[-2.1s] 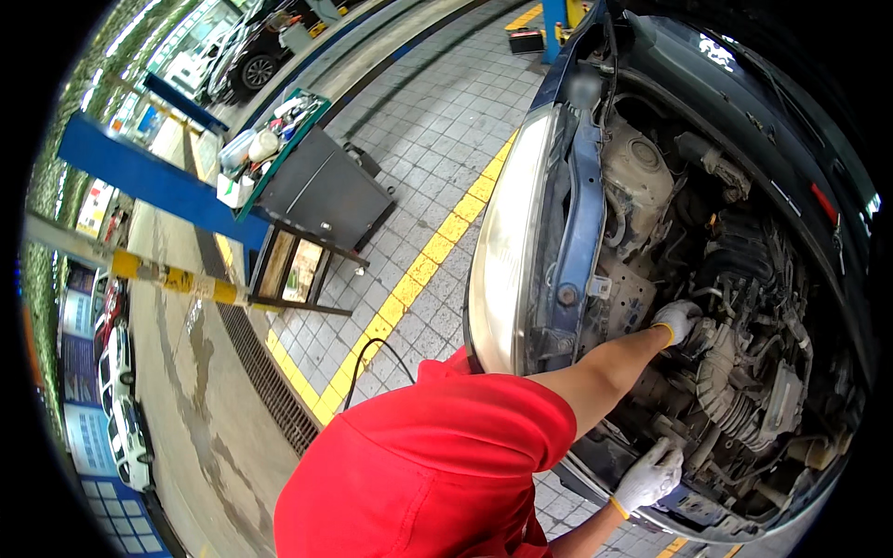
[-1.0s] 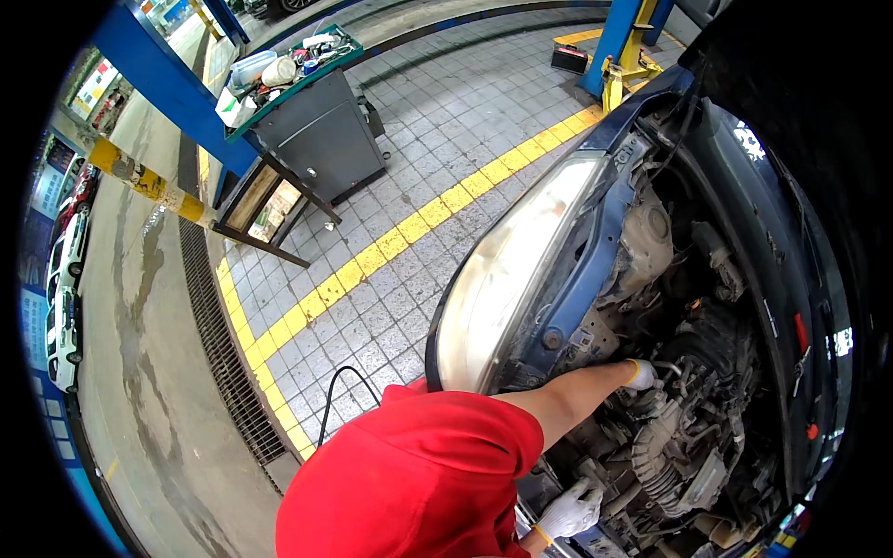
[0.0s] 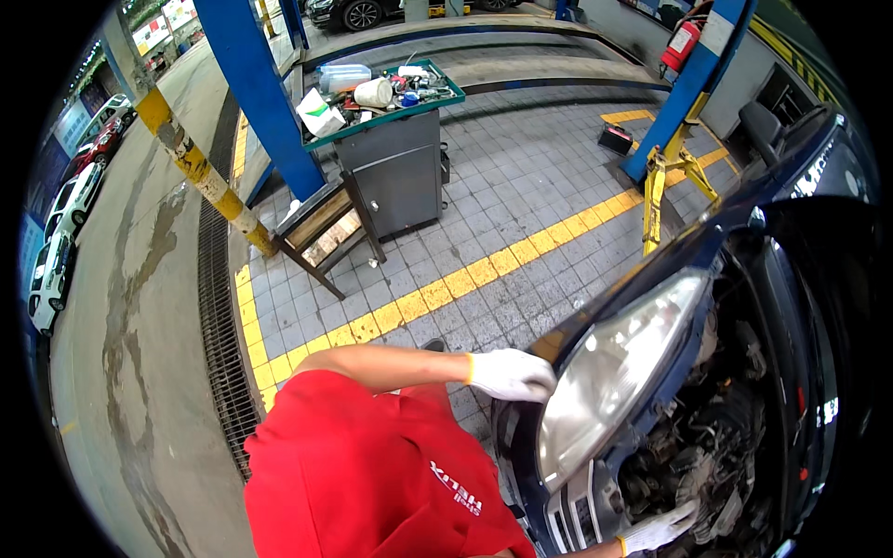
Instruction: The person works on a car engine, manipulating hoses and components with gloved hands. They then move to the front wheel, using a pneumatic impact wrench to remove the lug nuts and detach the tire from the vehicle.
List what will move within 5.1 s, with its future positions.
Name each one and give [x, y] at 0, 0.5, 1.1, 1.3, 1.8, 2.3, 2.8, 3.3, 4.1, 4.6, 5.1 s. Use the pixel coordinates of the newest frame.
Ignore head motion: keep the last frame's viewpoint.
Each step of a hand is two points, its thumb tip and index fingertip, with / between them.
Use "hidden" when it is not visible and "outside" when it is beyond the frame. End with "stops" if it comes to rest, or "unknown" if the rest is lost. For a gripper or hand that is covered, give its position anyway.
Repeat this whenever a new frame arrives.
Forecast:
left hand: [543, 398]/[547, 393] [432, 244]/[436, 246] [420, 153]/[421, 157] [420, 132]/[420, 136] [423, 99]/[420, 86] [418, 106]/[417, 93] [412, 106]/[412, 95] [419, 104]/[419, 91] [425, 106]/[428, 91] [455, 129]/[467, 123] [482, 294]/[493, 301]
right hand: [694, 504]/[694, 502] [507, 232]/[510, 230] [480, 115]/[484, 112] [468, 99]/[472, 93] [447, 96]/[446, 88] [445, 93]/[443, 91] [440, 73]/[438, 77] [441, 72]/[439, 80] [446, 87]/[450, 88] [473, 145]/[479, 144] [465, 349]/[468, 360]

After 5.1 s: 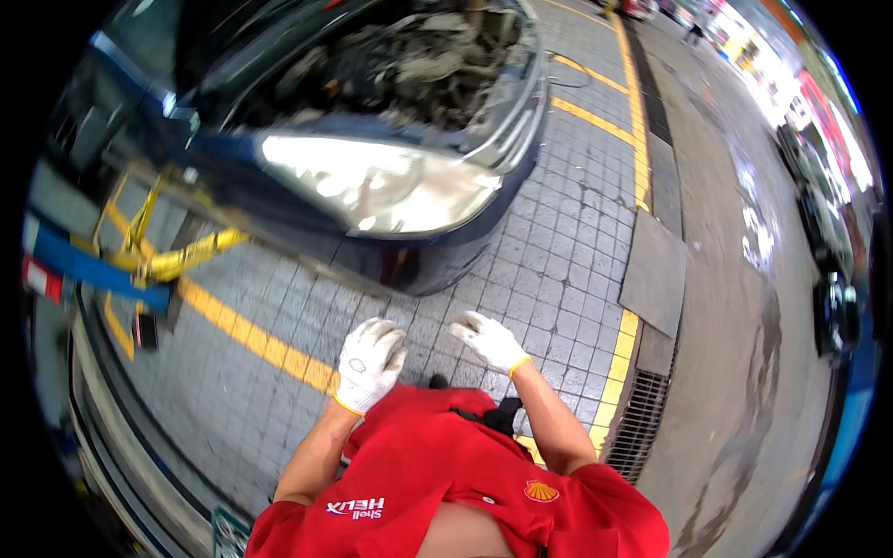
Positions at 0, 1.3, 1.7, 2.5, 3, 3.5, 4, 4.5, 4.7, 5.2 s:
left hand: [400, 352]/[401, 336] [581, 147]/[571, 152] [568, 134]/[556, 140] [576, 50]/[569, 55] [535, 49]/[530, 56] [496, 11]/[493, 16] [482, 5]/[481, 8] outside outside/[481, 3] outside
right hand: [453, 329]/[456, 322] [637, 271]/[637, 276] [661, 105]/[658, 110] [631, 77]/[632, 81] [586, 42]/[587, 43] [550, 25]/[550, 25] outside outside outside outside

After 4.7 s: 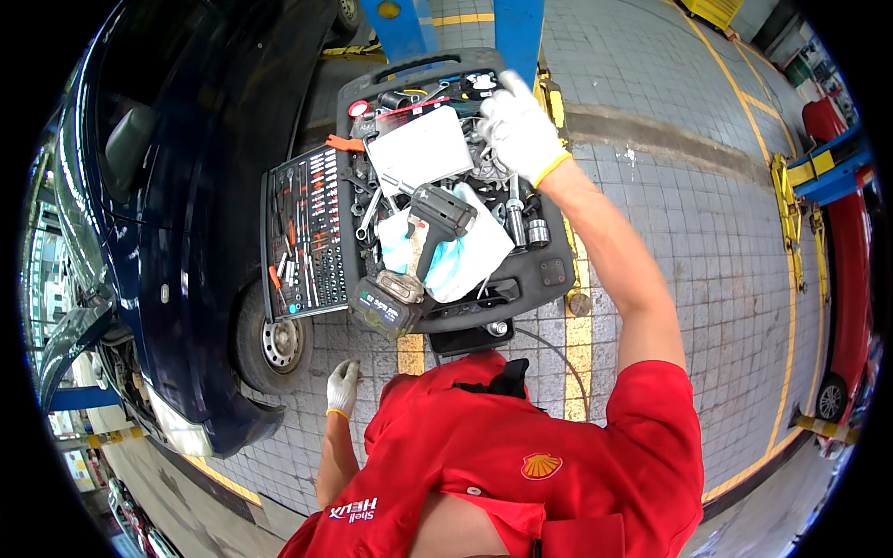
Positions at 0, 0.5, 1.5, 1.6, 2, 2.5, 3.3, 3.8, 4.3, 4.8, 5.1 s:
green-handled long-nose pliers: [488, 117] [448, 138] [204, 504] [203, 507] [195, 522] [177, 517] [122, 424] [107, 396] [107, 379] [110, 365] [111, 361]
left hand: [353, 363]/[356, 360] [320, 358]/[322, 348] [246, 529]/[240, 524] [269, 531]/[268, 527] [363, 556]/[373, 553] [285, 548]/[294, 549] [137, 441]/[138, 437] [112, 387]/[114, 390] [116, 371]/[112, 372] [140, 358]/[149, 364] [140, 358]/[148, 358]
right hand: [492, 123]/[484, 112] [473, 180]/[466, 167] [214, 511]/[217, 508] [215, 515]/[215, 511] [198, 526]/[202, 524] [179, 521]/[186, 520] [129, 441]/[129, 432] [110, 409]/[100, 398] [105, 385]/[100, 377] [105, 364]/[100, 356] [110, 365]/[102, 353]

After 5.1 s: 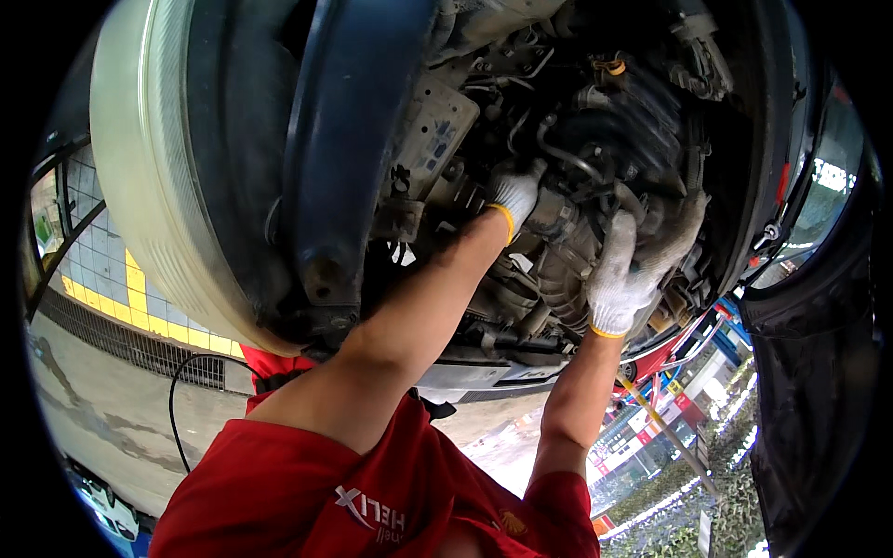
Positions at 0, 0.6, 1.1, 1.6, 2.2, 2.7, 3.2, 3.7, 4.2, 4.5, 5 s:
green-handled long-nose pliers: [625, 193] [587, 162] [573, 155] hidden hidden hidden [486, 179] hidden hidden hidden [504, 128]
left hand: [546, 159]/[538, 160] [545, 167]/[541, 164] [548, 170]/[548, 173] [527, 152]/[537, 154] [513, 139]/[525, 147] [531, 213]/[526, 228] [504, 166]/[492, 139] [468, 126]/[471, 122] [483, 161]/[484, 134] [462, 149]/[494, 122] [439, 148]/[508, 114]
right hand: [625, 215]/[699, 194] [585, 195]/[647, 154] [572, 191]/[623, 141] [528, 107]/[539, 46] [536, 224]/[570, 190] [471, 284]/[523, 277] [508, 246]/[496, 192] [464, 154]/[465, 142] [458, 149]/[471, 139] [440, 148]/[450, 134] [459, 148]/[474, 137]

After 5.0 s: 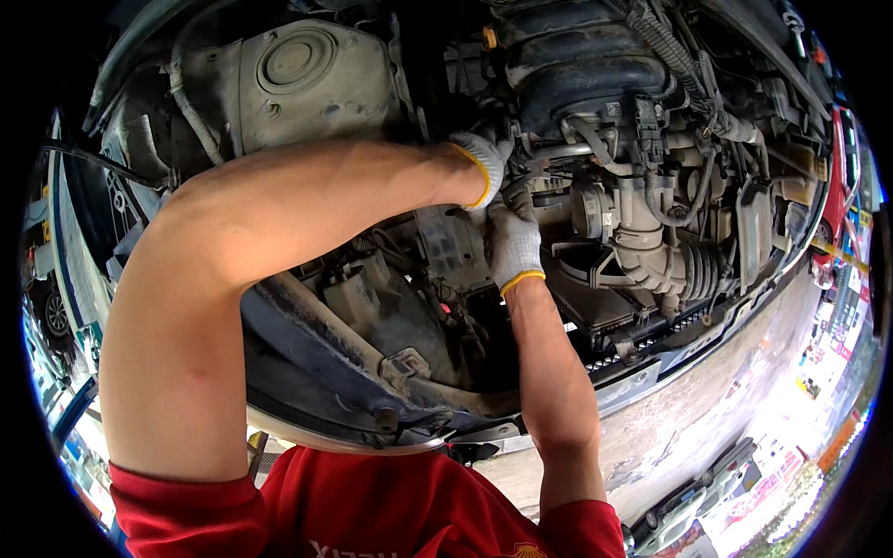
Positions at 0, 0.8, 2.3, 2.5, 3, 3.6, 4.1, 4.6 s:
left hand: [472, 216]/[502, 134] [475, 201]/[499, 142] [479, 207]/[496, 144] [480, 209]/[495, 144] [482, 212]/[499, 146] [481, 203]/[495, 147] [478, 202]/[495, 141] [474, 199]/[487, 146]
right hand: [489, 201]/[496, 177] [491, 199]/[493, 181] [506, 186]/[504, 179] [512, 179]/[511, 166] [522, 160]/[514, 148] [536, 152]/[524, 133] [530, 171]/[518, 169] [514, 182]/[510, 171]

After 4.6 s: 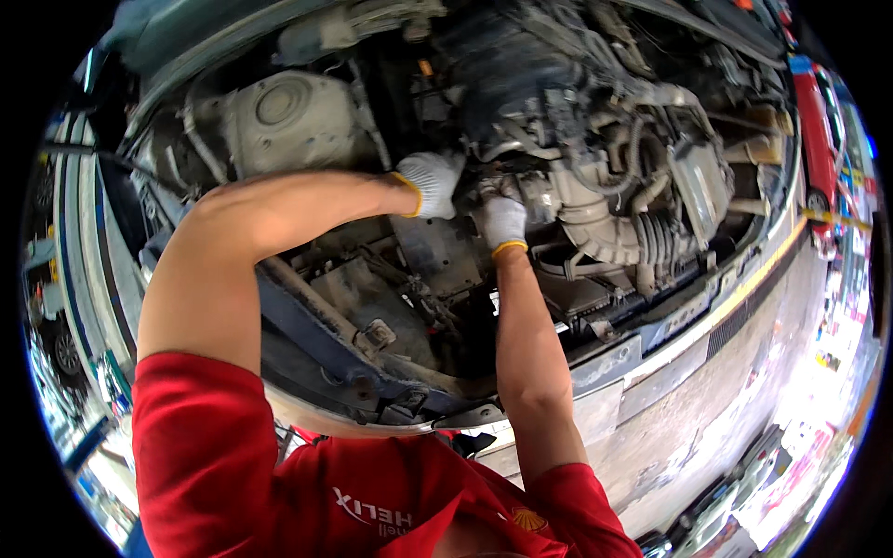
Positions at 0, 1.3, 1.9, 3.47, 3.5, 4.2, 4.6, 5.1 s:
green-handled long-nose pliers: hidden [446, 203] [401, 248] [723, 242] [728, 212] [823, 227] [745, 250] [730, 259]
left hand: [445, 209]/[454, 161] [450, 233]/[446, 190] [362, 290]/[391, 233] [459, 405]/[468, 379] [462, 402]/[470, 377] [469, 397]/[469, 378] [513, 302]/[509, 295] [466, 250]/[462, 250]
right hand: [485, 192]/[480, 182] [450, 183]/[457, 181] [402, 216]/[412, 205] [656, 311]/[725, 284] [669, 281]/[730, 255] [788, 230]/[827, 234] [719, 261]/[735, 254] [704, 267]/[730, 255]

